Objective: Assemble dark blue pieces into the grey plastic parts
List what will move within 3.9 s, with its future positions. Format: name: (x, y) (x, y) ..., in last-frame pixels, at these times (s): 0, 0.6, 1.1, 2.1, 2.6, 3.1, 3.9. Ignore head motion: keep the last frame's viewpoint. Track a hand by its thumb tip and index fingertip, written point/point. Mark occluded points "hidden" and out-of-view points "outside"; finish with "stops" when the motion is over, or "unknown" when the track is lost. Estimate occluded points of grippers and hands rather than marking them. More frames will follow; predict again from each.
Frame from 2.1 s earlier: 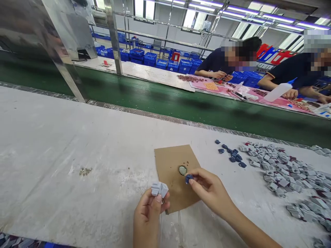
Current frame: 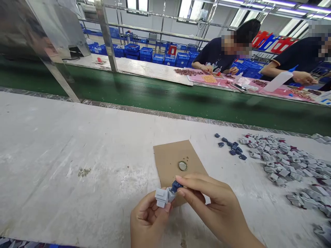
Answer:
grey plastic part: (164, 197) (166, 202) (165, 191) (169, 207) (175, 206) (177, 224) (182, 215)
dark blue piece: (176, 185) (176, 192) (173, 187) (176, 195) (182, 196) (187, 218) (193, 220)
left hand: (174, 199)/(167, 190) (169, 200)/(165, 192) (171, 194)/(169, 190) (153, 194)/(160, 196) (169, 207)/(172, 195) unknown
right hand: (181, 187)/(172, 179) (186, 197)/(175, 194) (178, 188)/(171, 190) (170, 223)/(173, 185) (178, 216)/(181, 187) (178, 225)/(183, 212) (167, 162)/(151, 180)

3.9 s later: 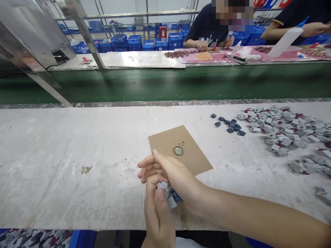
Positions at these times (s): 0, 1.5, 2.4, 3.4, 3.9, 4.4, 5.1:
grey plastic part: hidden (240, 169) (166, 168) (162, 171) (163, 179) (165, 180) hidden
dark blue piece: hidden hidden (220, 122) (176, 150) (173, 167) (172, 170) hidden
right hand: (151, 149)/(139, 167) (244, 172)/(244, 164) (217, 123)/(215, 122) (182, 150)/(173, 148) (178, 170)/(173, 167) (178, 173)/(171, 174) (172, 152)/(166, 193)

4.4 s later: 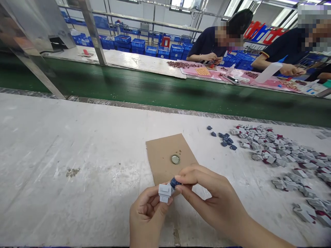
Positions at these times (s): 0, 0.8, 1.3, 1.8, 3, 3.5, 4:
grey plastic part: hidden hidden (298, 179) (229, 177) (153, 188) (150, 189) (156, 197)
dark blue piece: hidden hidden hidden hidden (181, 158) (179, 156) (170, 186)
right hand: (180, 185)/(174, 187) (176, 162)/(167, 207) (280, 172)/(281, 169) (236, 179)/(231, 177) (186, 161)/(177, 160) (180, 158)/(173, 153) (175, 187)/(168, 185)

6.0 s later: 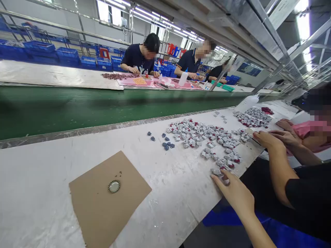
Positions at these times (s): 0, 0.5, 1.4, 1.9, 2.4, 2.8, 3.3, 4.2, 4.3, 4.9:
grey plastic part: (218, 173) (170, 180) (121, 220) (99, 232) outside outside outside outside outside outside
dark blue piece: hidden hidden hidden hidden (160, 147) (113, 189) (78, 243) outside outside hidden
right hand: (214, 174)/(220, 171) (174, 181)/(172, 179) (130, 228)/(120, 215) (156, 157)/(156, 150) (161, 149)/(159, 152) (120, 188)/(112, 191) (88, 235)/(69, 245) outside outside (51, 222)/outside

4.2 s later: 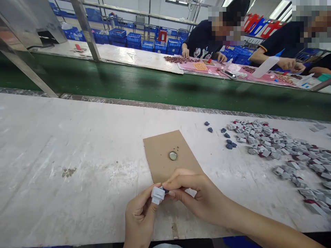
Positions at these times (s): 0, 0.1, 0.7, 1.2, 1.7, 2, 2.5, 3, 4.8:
grey plastic part: (158, 195) (157, 194) (160, 195) (158, 197) (148, 186) (151, 185) (161, 197) (158, 200) hidden
dark blue piece: (166, 190) (165, 190) hidden hidden (157, 183) (158, 185) (171, 206) (165, 207) hidden
left hand: (161, 195)/(160, 185) (163, 194)/(162, 186) (165, 196)/(167, 188) (165, 200)/(168, 191) (156, 192)/(158, 190) (157, 188)/(160, 192) (161, 201)/(167, 184) (157, 202)/(163, 196) unknown
right hand: (171, 192)/(158, 193) (171, 191)/(160, 193) (148, 155)/(144, 182) (147, 157)/(146, 187) (215, 132)/(196, 143) (176, 153)/(168, 167) (155, 155)/(142, 180) (156, 156)/(139, 186) (224, 181)/(218, 186)

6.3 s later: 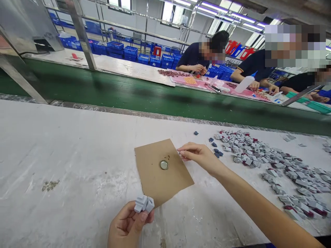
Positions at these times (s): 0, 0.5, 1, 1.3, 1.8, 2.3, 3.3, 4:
grey plastic part: (153, 206) (142, 205) (141, 206) (141, 206) (141, 207) (141, 209) (145, 207) (153, 228)
dark blue piece: (179, 152) (170, 158) (171, 162) (167, 161) (160, 179) (153, 195) (155, 201) hidden
right hand: (180, 152)/(177, 150) (170, 157)/(167, 155) (170, 160)/(164, 159) (167, 163)/(163, 161) (159, 179)/(156, 175) (151, 199)/(146, 195) (151, 173)/(145, 183) (138, 176)/(138, 211)

